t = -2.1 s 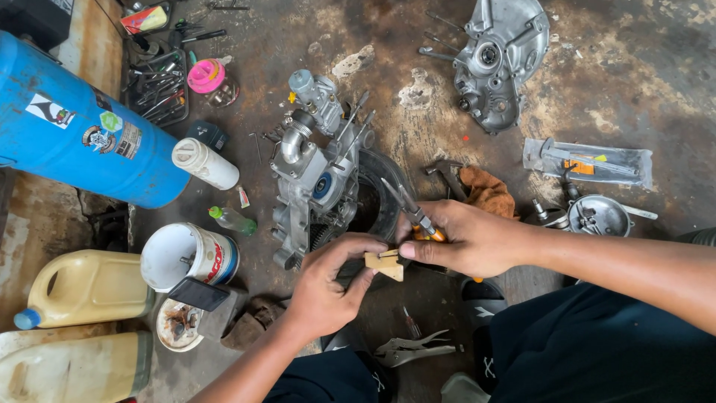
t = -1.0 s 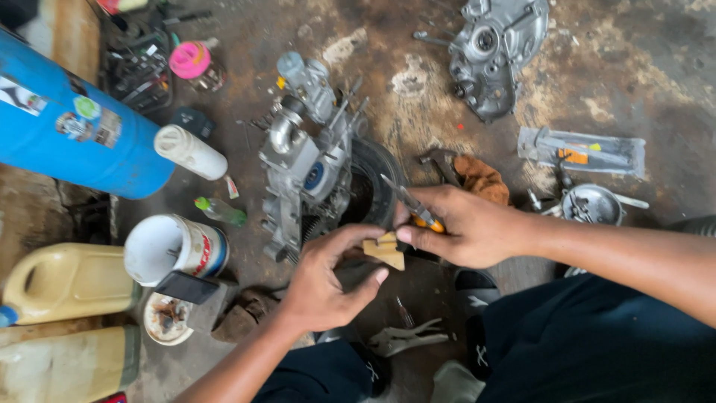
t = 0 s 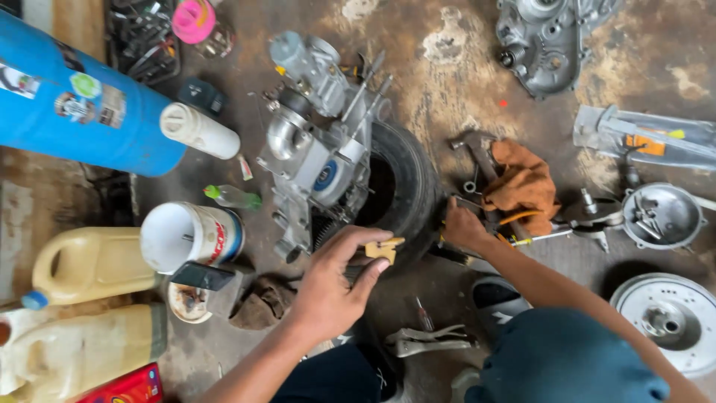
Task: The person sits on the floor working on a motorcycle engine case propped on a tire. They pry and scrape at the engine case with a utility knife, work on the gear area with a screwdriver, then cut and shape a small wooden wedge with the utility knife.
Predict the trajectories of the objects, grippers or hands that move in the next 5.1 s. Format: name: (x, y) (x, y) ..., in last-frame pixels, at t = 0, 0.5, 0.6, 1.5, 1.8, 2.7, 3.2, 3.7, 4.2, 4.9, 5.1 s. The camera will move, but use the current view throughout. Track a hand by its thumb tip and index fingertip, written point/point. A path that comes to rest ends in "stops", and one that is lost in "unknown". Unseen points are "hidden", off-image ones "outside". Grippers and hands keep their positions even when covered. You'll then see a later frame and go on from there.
small wooden wedge: (384, 249) (371, 269) (367, 272) (390, 278) (405, 283) (417, 285) (414, 283) (415, 283) (418, 281) (399, 280) (398, 282)
yellow utility knife: (443, 232) (497, 186) (544, 185) outside outside outside outside outside outside outside outside
left hand: (385, 263)/(384, 235) (372, 281)/(372, 249) (368, 291)/(368, 255) (393, 296)/(379, 258) (405, 299)/(393, 271) (417, 299)/(404, 292) (413, 297)/(401, 288) (415, 297)/(404, 288) (415, 299)/(401, 267) (390, 299)/(381, 268) (387, 301)/(379, 274)
right hand: (445, 230)/(455, 196) (487, 187)/(490, 177) (517, 180)/(521, 163) (421, 287)/(425, 270) (478, 319)/(493, 300) (442, 341)/(470, 338) (448, 334)/(475, 333) (458, 320)/(490, 326) (453, 327)/(481, 322) (457, 321)/(481, 309) (452, 328)/(472, 315)

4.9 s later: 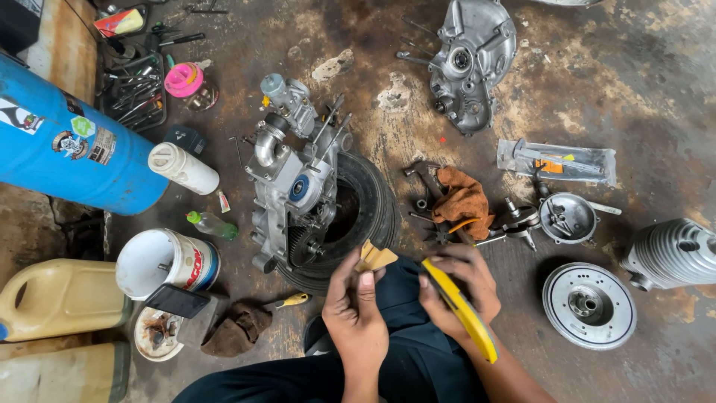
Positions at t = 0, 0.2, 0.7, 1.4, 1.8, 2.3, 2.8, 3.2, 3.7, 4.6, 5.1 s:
yellow utility knife: (460, 309) (457, 311) (442, 316) (442, 308) (450, 298) (439, 307) (445, 304) (447, 306) (447, 310) stops
right hand: (420, 277)/(436, 262) (417, 283)/(430, 266) (400, 287)/(413, 273) (403, 277)/(416, 264) (412, 266)/(426, 252) (398, 280)/(410, 266) (403, 273)/(417, 260) (404, 279)/(416, 266) stops

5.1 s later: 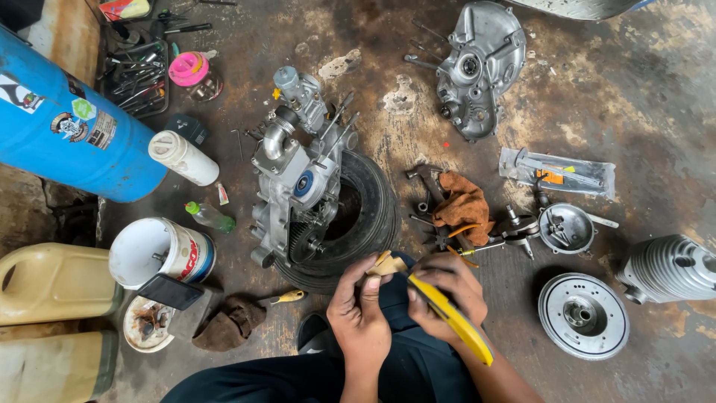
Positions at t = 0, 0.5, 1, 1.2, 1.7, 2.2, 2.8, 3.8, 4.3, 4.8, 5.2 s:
yellow utility knife: (451, 317) (469, 306) (457, 289) (456, 286) (477, 276) (459, 288) (466, 277) (463, 299) (463, 294) (473, 282) (473, 284)
left hand: (375, 277)/(373, 258) (378, 275)/(358, 247) (379, 273)/(371, 250) (380, 273)/(371, 250) (380, 272)/(372, 249) (380, 272)/(371, 248) (381, 271)/(369, 249) (396, 274)/(383, 250) stops
right hand: (409, 284)/(421, 273) (424, 292)/(431, 268) (417, 284)/(434, 270) (419, 282)/(434, 268) (445, 264)/(461, 254) (423, 286)/(438, 269) (429, 264)/(446, 251) (413, 287)/(428, 267) (414, 283)/(428, 268) (428, 270)/(437, 262) (427, 272)/(437, 261)

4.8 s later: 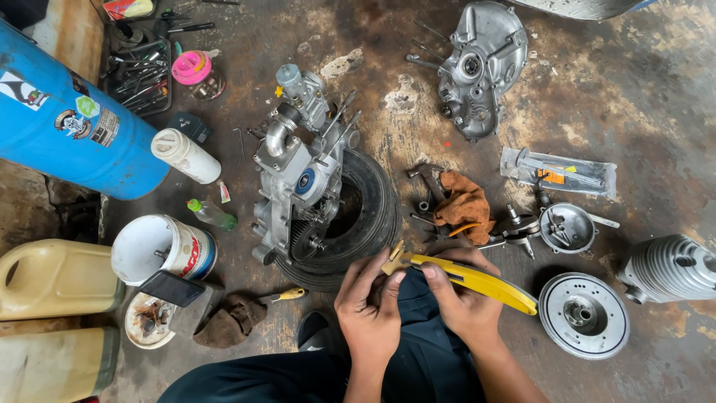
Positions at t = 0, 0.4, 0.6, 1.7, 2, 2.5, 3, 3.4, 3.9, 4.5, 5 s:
small wooden wedge: (395, 260) (397, 261) (399, 259) (373, 264) (360, 250) (348, 244) (343, 251) stops
yellow utility knife: (473, 281) (474, 283) (475, 283) (485, 273) (466, 263) (450, 273) (428, 286) (426, 293) (417, 290) (433, 276) (420, 291)
left hand: (401, 273)/(388, 248) (400, 274)/(390, 247) (402, 274)/(391, 250) (358, 264)/(365, 239) (347, 240)/(356, 220) (336, 227)/(356, 214) (333, 227)/(352, 218) stops
right hand: (428, 268)/(438, 260) (428, 270)/(438, 260) (427, 269)/(440, 257) (417, 277)/(424, 250) (391, 264)/(397, 241) (375, 264)/(382, 240) (362, 267)/(367, 243) (361, 268)/(363, 249) (361, 274)/(358, 255) (365, 258)/(373, 236) (362, 268)/(363, 248)

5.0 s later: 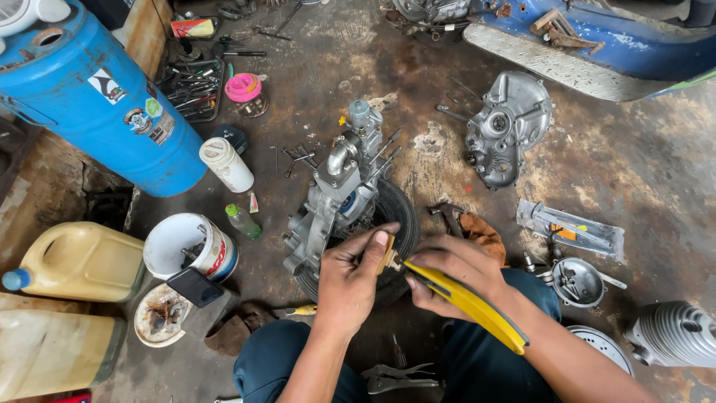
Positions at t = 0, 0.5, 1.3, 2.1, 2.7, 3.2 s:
yellow utility knife: (468, 302) (480, 270) (491, 274) (477, 275) (502, 242) (501, 246)
left hand: (385, 236)/(396, 228) (388, 238)/(397, 228) (385, 235)/(395, 230) (389, 237)/(398, 231) (386, 242)/(396, 238) (391, 244)/(402, 243)
right hand: (409, 276)/(418, 256) (415, 269)/(426, 247) (422, 264)/(431, 244) (412, 264)/(419, 246) (440, 247)/(446, 228) (432, 256)/(439, 239)

